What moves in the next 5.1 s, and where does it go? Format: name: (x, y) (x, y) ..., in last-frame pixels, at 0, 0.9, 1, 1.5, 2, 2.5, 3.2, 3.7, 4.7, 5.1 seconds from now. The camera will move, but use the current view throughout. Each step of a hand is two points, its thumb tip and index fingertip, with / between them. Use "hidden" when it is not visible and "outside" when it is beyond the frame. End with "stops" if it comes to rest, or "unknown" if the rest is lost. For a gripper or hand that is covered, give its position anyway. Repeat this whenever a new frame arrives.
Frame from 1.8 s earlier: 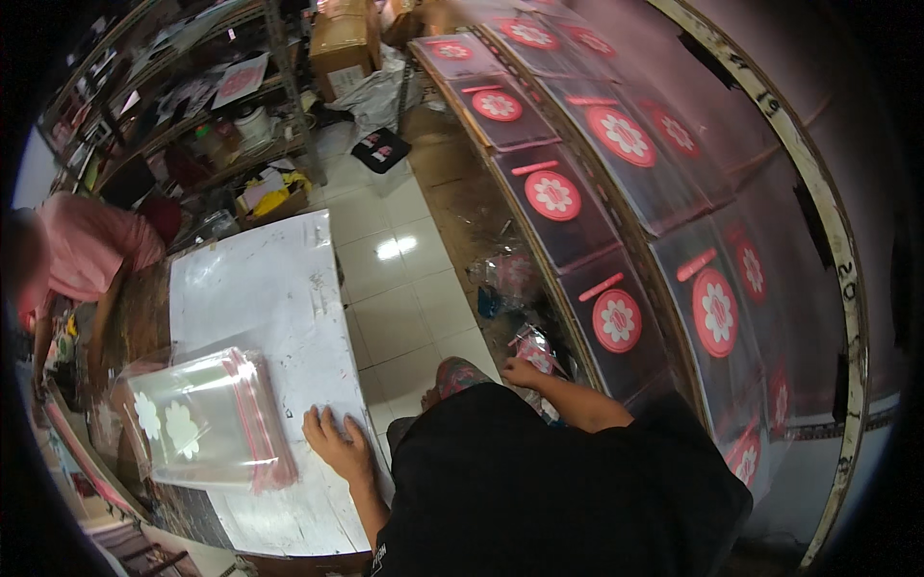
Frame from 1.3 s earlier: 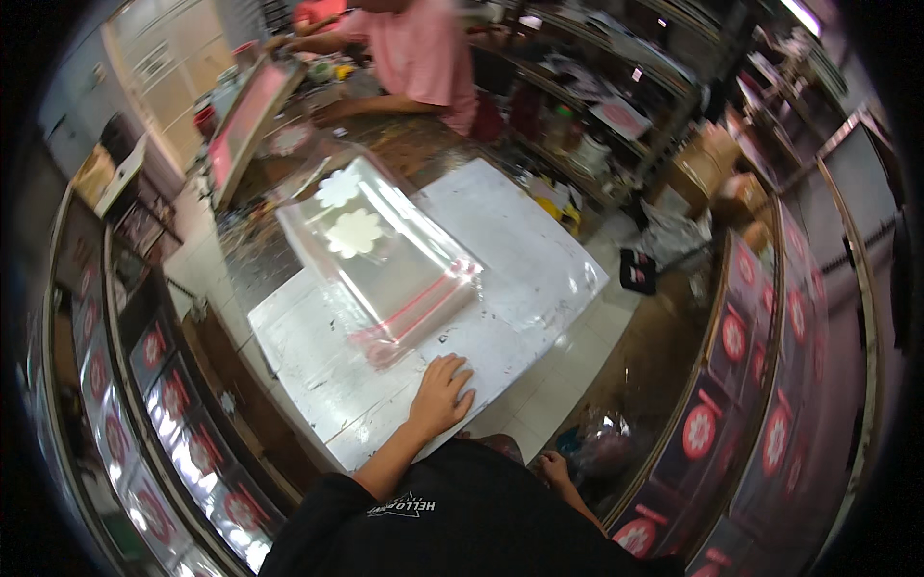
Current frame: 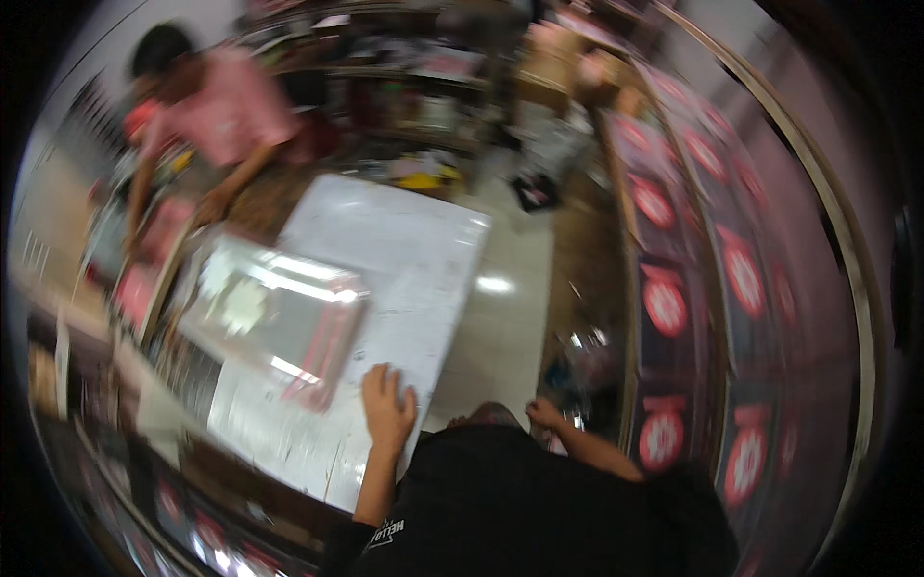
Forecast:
clear plastic bag with pink flower logo: hidden (152, 263) (152, 263) (152, 263) (152, 263) (241, 277) (309, 319) (350, 341) (455, 334) (528, 332)
left hand: (408, 390)/(397, 374) (418, 391)/(405, 375) (418, 391)/(406, 375) (417, 385)/(404, 370) (384, 370)/(362, 350) (323, 343)/(293, 314) (393, 370)/(392, 368) (450, 398)/(448, 393) (462, 419)/(458, 409) (406, 410)/(402, 396)
right hand: (523, 412)/(525, 414) (525, 400)/(525, 398) (525, 398)/(524, 395) (530, 400)/(532, 399) (529, 406)/(529, 404) (525, 405)/(526, 404) (510, 387)/(507, 385) (500, 370)/(487, 366) (562, 348)/(556, 332) (609, 361)/(608, 347)

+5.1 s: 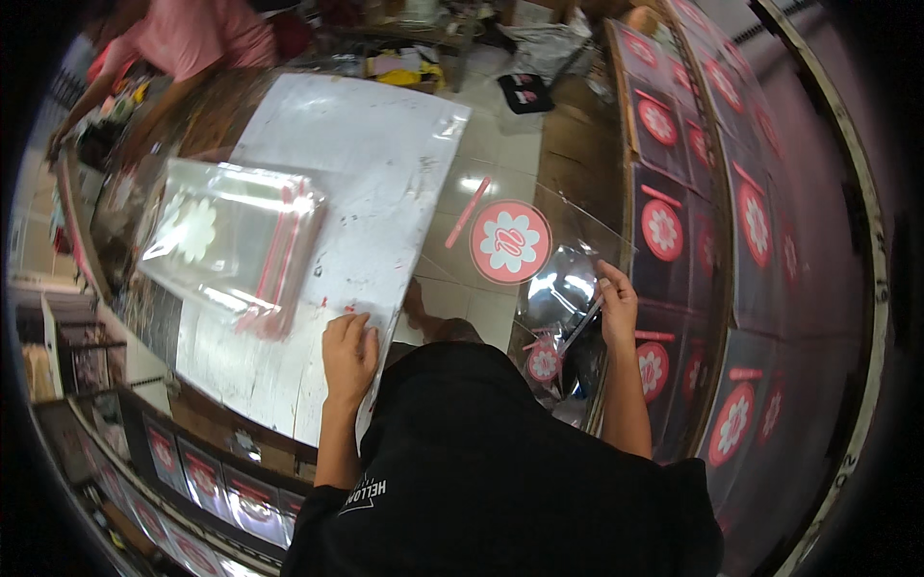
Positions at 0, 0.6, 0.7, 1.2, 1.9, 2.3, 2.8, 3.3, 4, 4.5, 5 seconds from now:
clear plastic bag with pink flower logo: (511, 242) (592, 236) (606, 216) (673, 225) (665, 232) (664, 232) (670, 232) (662, 233) stops
clear plastic bag with pink flower logo: (123, 209) (123, 209) (123, 209) (123, 209) (123, 209) (123, 209) (123, 209) (123, 209) (123, 209) (187, 186) (333, 227)
left hand: (372, 333)/(366, 317) (363, 325)/(356, 305) (362, 326)/(355, 307) (356, 329)/(349, 310) (354, 328)/(346, 310) (353, 328)/(345, 310) (354, 326)/(348, 307) (375, 325)/(364, 307) (293, 299)/(268, 283) (228, 240)/(222, 228) (410, 304)/(409, 275)
right hand: (602, 281)/(600, 265) (631, 259)/(626, 239) (653, 257)/(651, 239) (672, 307)/(679, 302) (665, 307)/(674, 301) (664, 303)/(672, 301) (657, 301)/(660, 296) (644, 285)/(647, 277) (519, 241)/(514, 236) (522, 293)/(520, 286) (480, 315)/(462, 290)

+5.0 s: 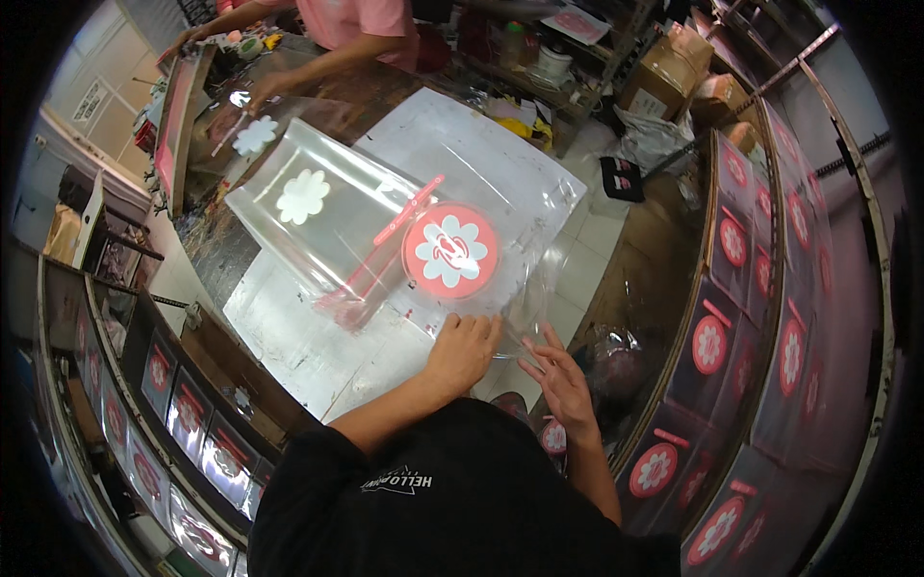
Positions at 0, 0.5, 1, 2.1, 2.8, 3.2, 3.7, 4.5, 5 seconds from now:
clear plastic bag with pink flower logo: (450, 251) (537, 354) (647, 417) (697, 490) (697, 478) hidden hidden hidden hidden
left hand: (485, 343)/(494, 317) (522, 439)/(544, 406) (398, 378)/(401, 351) (406, 380)/(395, 347) (387, 376)/(391, 350) (429, 390)/(425, 362) (435, 394)/(432, 370) (429, 401)/(437, 383) (424, 396)/(437, 384)
right hand: (548, 373)/(539, 346) (586, 394)/(587, 373) (666, 482)/(678, 471) (668, 547)/(681, 546) (655, 510)/(661, 506) (547, 450)/(547, 441) (488, 420)/(492, 406) (500, 451)/(504, 445) (489, 435)/(492, 430)

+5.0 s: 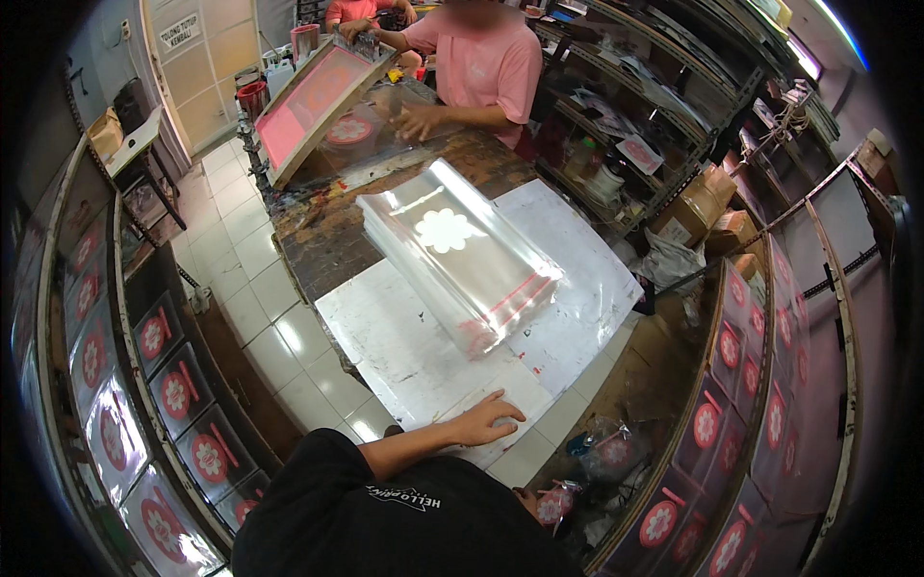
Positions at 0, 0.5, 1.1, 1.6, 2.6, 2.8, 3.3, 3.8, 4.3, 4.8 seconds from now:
clear plastic bag with pink flower logo: (349, 131) (349, 131) (414, 199) (534, 330) (662, 490) (667, 515) (651, 526) stops
left hand: (513, 430)/(523, 422) (484, 381)/(493, 371) (431, 242)/(437, 216) (529, 409)/(551, 401) (469, 430)/(480, 408) (464, 434)/(475, 409) stops
right hand: (513, 492)/(513, 489) (510, 506)/(510, 505) (510, 505)/(511, 502) (553, 463)/(555, 442) (658, 547)/(669, 539) (641, 572)/(651, 567) (626, 576)/(631, 576) (626, 572)/(631, 571) (627, 571)/(629, 570) (618, 570)/(622, 567)

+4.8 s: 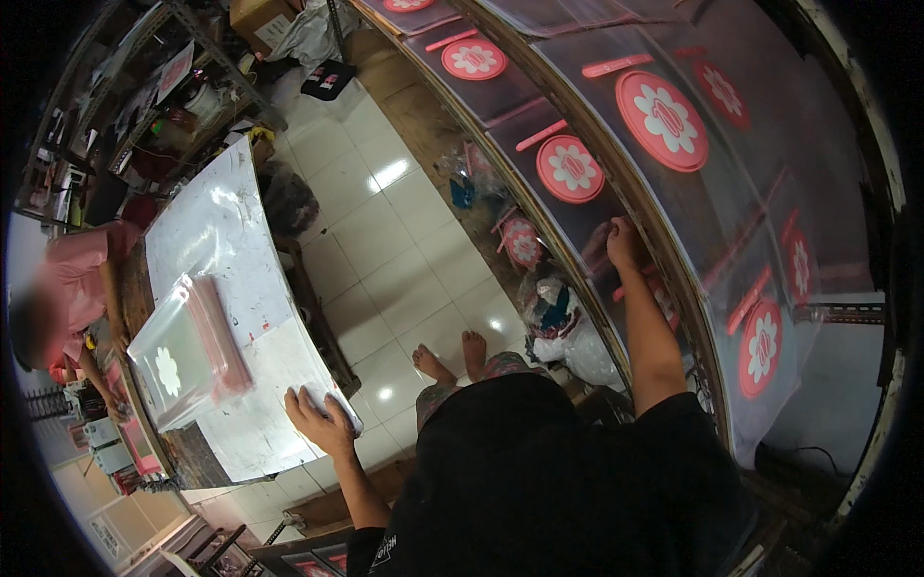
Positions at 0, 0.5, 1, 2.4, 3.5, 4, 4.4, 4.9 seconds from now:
clear plastic bag with pink flower logo: hidden hidden (118, 447) (195, 397) (624, 274) (718, 272) (724, 263) (721, 264)
left hand: (325, 399)/(301, 389) (334, 393)/(310, 385) (301, 417)/(284, 410) (261, 405)/(251, 383) (312, 409)/(297, 389) (315, 410)/(285, 393) stops
right hand: (617, 231)/(617, 223) (579, 232)/(574, 222) (440, 321)/(435, 317) (411, 379)/(405, 364) (699, 309)/(706, 283) (750, 324)/(757, 315) stops

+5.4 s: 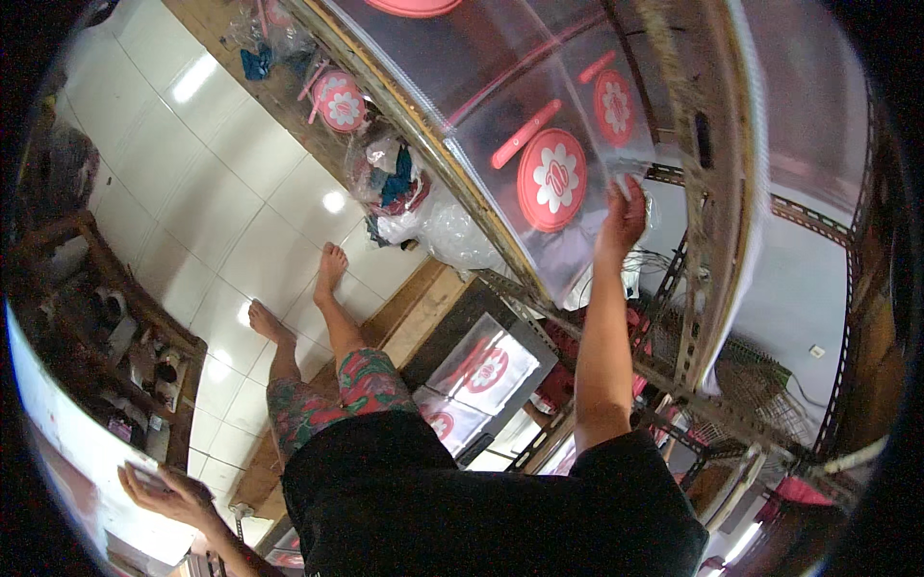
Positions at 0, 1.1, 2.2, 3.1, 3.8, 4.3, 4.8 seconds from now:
clear plastic bag with pink flower logo: hidden hidden hidden hidden hidden (493, 236) (545, 174)
left hand: (153, 464)/(122, 461) (167, 521)/(148, 523) unknown
right hand: (616, 196)/(625, 183) (332, 293)/(331, 283) (300, 297)/(298, 281) (251, 357)/(246, 343) (276, 427)/(242, 391) (595, 224)/(594, 202) (602, 236)/(602, 228)

